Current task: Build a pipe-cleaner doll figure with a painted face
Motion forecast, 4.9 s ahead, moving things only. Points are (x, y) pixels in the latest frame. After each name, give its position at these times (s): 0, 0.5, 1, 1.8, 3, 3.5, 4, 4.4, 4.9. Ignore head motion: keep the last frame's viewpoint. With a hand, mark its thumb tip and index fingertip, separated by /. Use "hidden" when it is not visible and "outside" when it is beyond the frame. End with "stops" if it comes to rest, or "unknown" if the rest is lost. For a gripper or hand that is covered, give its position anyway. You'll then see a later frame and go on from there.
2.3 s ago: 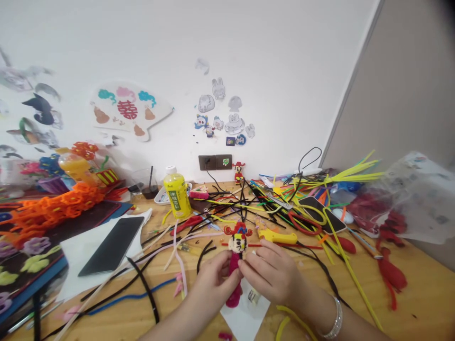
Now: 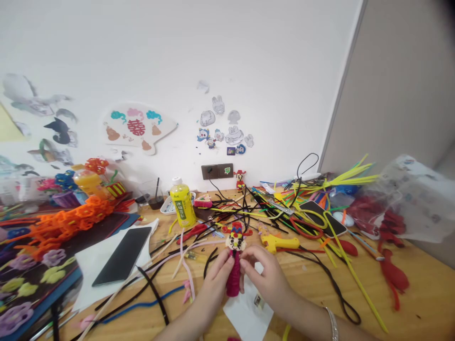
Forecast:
pipe-cleaner doll with magenta body and red hat: (235, 258) (234, 256) (221, 246) (216, 237) (199, 226) (201, 228) (199, 226) (192, 238) (200, 245)
black pipe cleaner: hidden hidden hidden hidden hidden hidden hidden (242, 183) (228, 218)
left hand: (236, 257)/(239, 254) (236, 251)/(237, 256) (222, 241)/(222, 241) (217, 236)/(218, 232) (198, 227)/(199, 221) (201, 226)/(199, 221) (199, 226)/(200, 220) (208, 230)/(205, 234) (222, 240)/(221, 254)
right hand: (244, 262)/(241, 263) (243, 261)/(239, 259) (262, 231)/(258, 228) (263, 215)/(260, 216) (238, 205)/(238, 201) unknown

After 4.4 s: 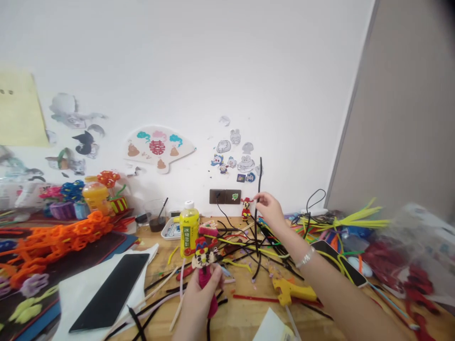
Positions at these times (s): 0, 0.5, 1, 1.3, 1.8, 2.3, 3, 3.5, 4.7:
pipe-cleaner doll with magenta body and red hat: (205, 275) (214, 286) (209, 277) (217, 283) (213, 280) (214, 281) (215, 281) (221, 289) (230, 300)
black pipe cleaner: (257, 214) (246, 254) (263, 252) (236, 276) (249, 269) (236, 274) (269, 228) (238, 275) (250, 282)
left hand: (223, 266)/(218, 271) (241, 282)/(236, 301) (232, 272)/(222, 276) (240, 282)/(231, 277) (232, 273)/(229, 272) unknown
right hand: (256, 207)/(252, 201) (249, 256)/(247, 248) (269, 236)/(268, 228) (240, 268)/(236, 261) (256, 252)/(254, 247) (248, 265)/(236, 263) (298, 213)/(287, 207) (250, 251)/(240, 256) (265, 231)/(266, 230)

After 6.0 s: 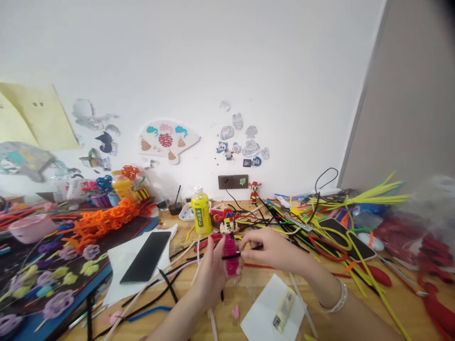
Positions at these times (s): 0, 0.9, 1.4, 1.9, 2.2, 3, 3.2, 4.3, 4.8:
pipe-cleaner doll with magenta body and red hat: (230, 244) (225, 240) (223, 239) (215, 235) (213, 234) (212, 233) (211, 233) (216, 236) (220, 234)
black pipe cleaner: (238, 254) (332, 196) (238, 240) (238, 236) (234, 238) (241, 222) (234, 239) (232, 241) (243, 229)
left hand: (218, 237)/(239, 235) (223, 239)/(232, 245) (239, 251)/(232, 232) (233, 247)/(218, 228) (230, 246)/(215, 230) unknown
right hand: (242, 254)/(240, 250) (319, 183)/(326, 179) (229, 253)/(233, 264) (236, 243)/(235, 250) (236, 243)/(232, 244) (252, 227)/(249, 234) (237, 245)/(233, 243) (242, 245)/(239, 242) (243, 233)/(239, 232)

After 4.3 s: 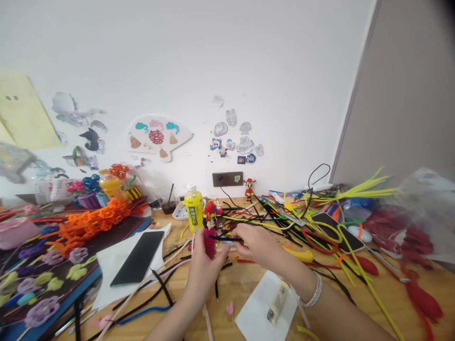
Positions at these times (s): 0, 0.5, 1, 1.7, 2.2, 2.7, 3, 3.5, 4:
pipe-cleaner doll with magenta body and red hat: (210, 234) (214, 232) (221, 239) (210, 235) (210, 236) (206, 234) (207, 234) (213, 235) (219, 242)
black pipe cleaner: (226, 239) (237, 226) (232, 230) (232, 231) (234, 231) (227, 237) (232, 227) (238, 227) (229, 235)
left hand: (226, 244)/(212, 227) (225, 241)/(223, 233) (231, 249)/(234, 235) (220, 237)/(219, 235) (218, 235)/(217, 234) (217, 235)/(216, 233) (216, 234)/(219, 235) (217, 236)/(221, 229) (224, 245)/(226, 241)
right hand: (236, 242)/(233, 239) (237, 231)/(233, 229) (226, 245)/(222, 242) (230, 247)/(228, 243) (231, 242)/(228, 241) (230, 242)/(229, 243) (235, 234)/(236, 238) (234, 234)/(232, 230) (229, 238)/(229, 244)

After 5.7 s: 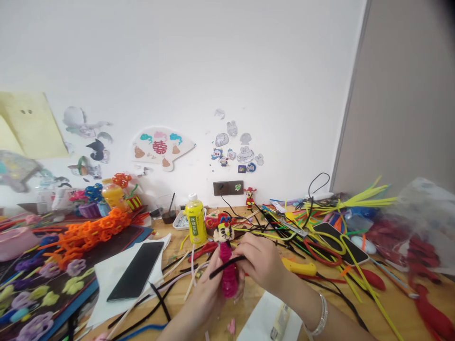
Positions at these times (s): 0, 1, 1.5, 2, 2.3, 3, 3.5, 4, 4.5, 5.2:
pipe-cleaner doll with magenta body and red hat: (226, 255) (229, 255) (232, 259) (220, 254) (225, 255) (222, 256) (237, 246) (237, 246) (236, 250) (231, 249)
black pipe cleaner: (227, 264) (229, 264) (234, 288) (237, 251) (231, 264) (230, 250) (239, 237) (237, 238) (244, 242) (239, 254)
left hand: (225, 258)/(235, 263) (228, 266)/(232, 254) (228, 265)/(237, 254) (216, 248)/(231, 265) (223, 252)/(233, 277) (217, 248)/(231, 277) (237, 260)/(235, 253) (237, 258)/(239, 265) (241, 269)/(242, 283) (231, 266)/(241, 286)
right hand: (236, 256)/(234, 261) (238, 251)/(235, 257) (241, 261)/(237, 266) (230, 264)/(231, 256) (225, 269)/(226, 271) (221, 270)/(219, 260) (228, 247)/(230, 235) (229, 247)/(229, 239) (235, 249)/(232, 247) (236, 251)/(238, 260)

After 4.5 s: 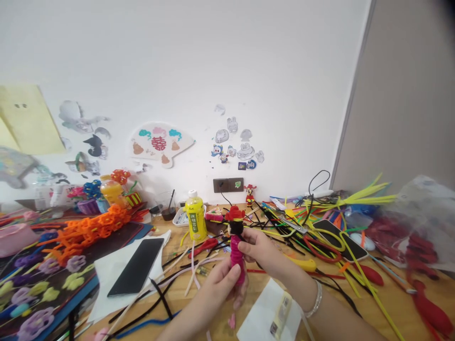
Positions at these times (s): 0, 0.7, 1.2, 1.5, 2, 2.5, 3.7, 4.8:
pipe-cleaner doll with magenta body and red hat: (236, 246) (231, 245) (235, 245) (237, 248) (230, 246) (224, 244) (228, 241) (232, 242)
black pipe cleaner: (245, 239) (240, 250) (246, 230) (246, 227) (224, 241) (226, 249) (224, 248) (230, 249)
left hand: (242, 265)/(243, 279) (232, 262)/(242, 282) (246, 264)/(239, 272) (239, 258)/(244, 263) unknown
right hand: (235, 245)/(232, 243) (236, 247)/(238, 257) (238, 240)/(237, 239) (234, 243)/(236, 246) (236, 243)/(227, 239) (230, 254)/(224, 248) (223, 252)/(222, 249) (233, 249)/(228, 246)

